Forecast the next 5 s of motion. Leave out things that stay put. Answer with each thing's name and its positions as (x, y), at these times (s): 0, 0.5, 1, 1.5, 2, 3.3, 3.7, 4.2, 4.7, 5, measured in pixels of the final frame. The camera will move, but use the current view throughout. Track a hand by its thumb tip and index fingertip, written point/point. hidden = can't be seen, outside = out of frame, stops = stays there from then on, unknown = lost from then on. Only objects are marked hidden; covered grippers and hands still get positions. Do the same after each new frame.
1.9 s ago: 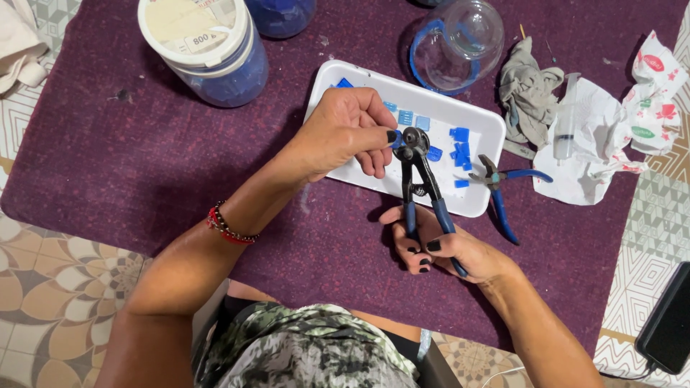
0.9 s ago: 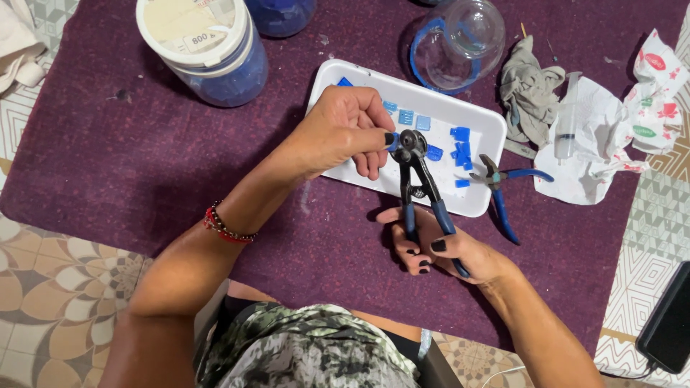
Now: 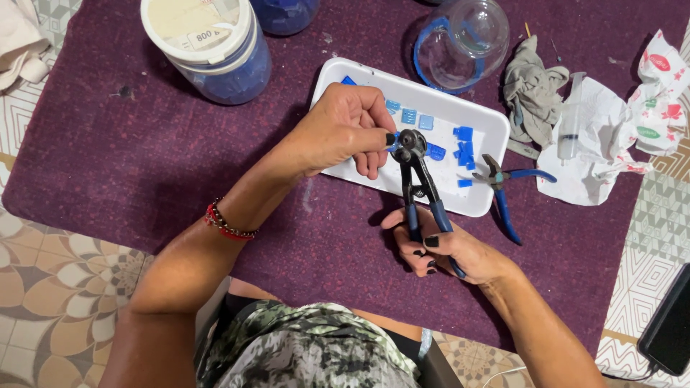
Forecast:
wheeled tile nippers with dark blue handles: (420, 192) (431, 178) (435, 176) (434, 177) (435, 176) (433, 182) (464, 174) (512, 156) (502, 158) (501, 157)
dark blue glass mosaic tile: (394, 140) (404, 127) (391, 103) (393, 98) (398, 106) (401, 120) (388, 102) (385, 129) (381, 135) (383, 136)
left hand: (389, 140)/(395, 132) (399, 131)/(407, 111) (390, 111)/(401, 94) (386, 106)/(381, 72) (397, 108)/(401, 95) (406, 132)/(404, 113) (392, 106)/(394, 103) (379, 120)/(390, 122) (376, 124)/(389, 125) (369, 133)/(397, 96)
right hand: (427, 248)/(385, 225) (434, 229)/(398, 216) (443, 228)/(403, 215) (439, 225)/(407, 218) (442, 227)/(402, 215) (439, 244)/(400, 219) (459, 235)/(424, 211) (488, 225)/(456, 182) (479, 229)/(451, 188) (478, 223)/(456, 194)

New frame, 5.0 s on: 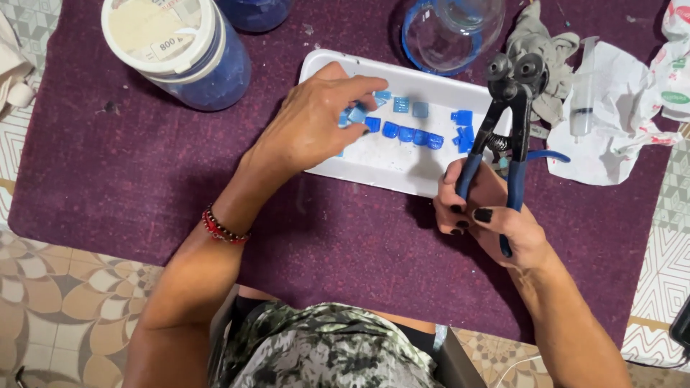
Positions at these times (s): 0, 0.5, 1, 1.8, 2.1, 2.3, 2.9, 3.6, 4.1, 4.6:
wheeled tile nippers with dark blue handles: (499, 142) (492, 143) (488, 144) (483, 151) (478, 151) (480, 151) (477, 152) (472, 155) stops
dark blue glass mosaic tile: hidden hidden hidden hidden hidden hidden (325, 103) (325, 103) (325, 103) (347, 100)
left hand: (359, 125)/(385, 84) (365, 129)/(391, 91) (369, 130)/(392, 96) (383, 131)/(403, 103) (386, 132)/(403, 103) (363, 130)/(394, 82) (306, 79)/(338, 41) (305, 87)/(342, 66) (308, 84)/(336, 79) (335, 100)/(356, 88)
right hand: (477, 216)/(452, 185) (472, 217)/(447, 187) (468, 219)/(443, 189) (456, 225)/(439, 196) (456, 226)/(436, 196) (457, 226)/(437, 196) (458, 226)/(437, 195) (455, 226)/(434, 195) stops

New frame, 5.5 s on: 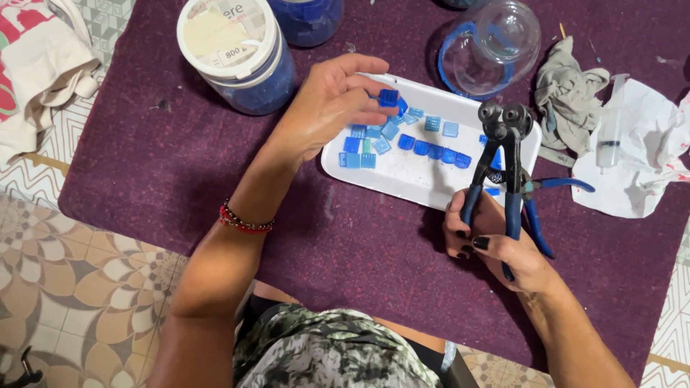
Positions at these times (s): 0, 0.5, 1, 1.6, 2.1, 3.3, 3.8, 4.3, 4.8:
wheeled tile nippers with dark blue handles: (497, 176) (491, 179) (465, 167) (407, 238) (385, 240) stops
dark blue glass mosaic tile: (388, 98) (398, 114) (397, 108) (413, 171) hidden (349, 142) stops
open plastic jar of dark blue tiles: (306, 15) (306, 15) (306, 15) (306, 15) (306, 15) (334, 9) (336, 12) (330, 6) (318, 1)
left hand: (386, 93)/(389, 69) (393, 118)/(403, 101) (388, 116)/(398, 93) (407, 168)/(425, 167) (388, 137)/(400, 104) (340, 76)/(354, 64) (346, 78)/(356, 71) (340, 75)/(352, 79) (326, 66)/(339, 70)
right hand: (477, 245)/(456, 214) (475, 252)/(452, 219) (448, 217)/(492, 156) (414, 266)/(424, 228) (416, 192)/(409, 171) (380, 47)/(372, 39) (363, 11)/(359, 12) (319, 4)/(313, 10) (335, 21)/(309, 5)

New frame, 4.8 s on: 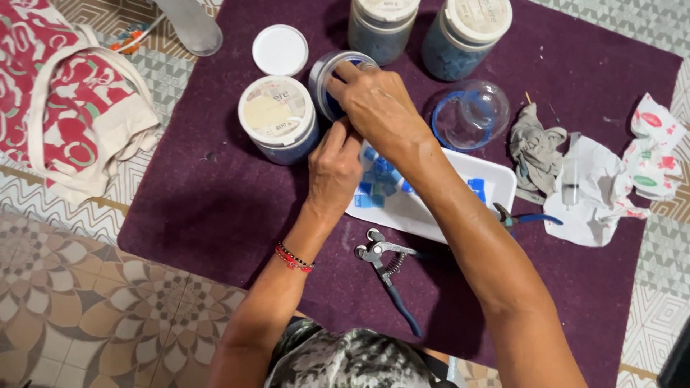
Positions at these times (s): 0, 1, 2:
right hand: (354, 97)/(334, 86) (348, 90)/(334, 106) (348, 98)/(355, 105)

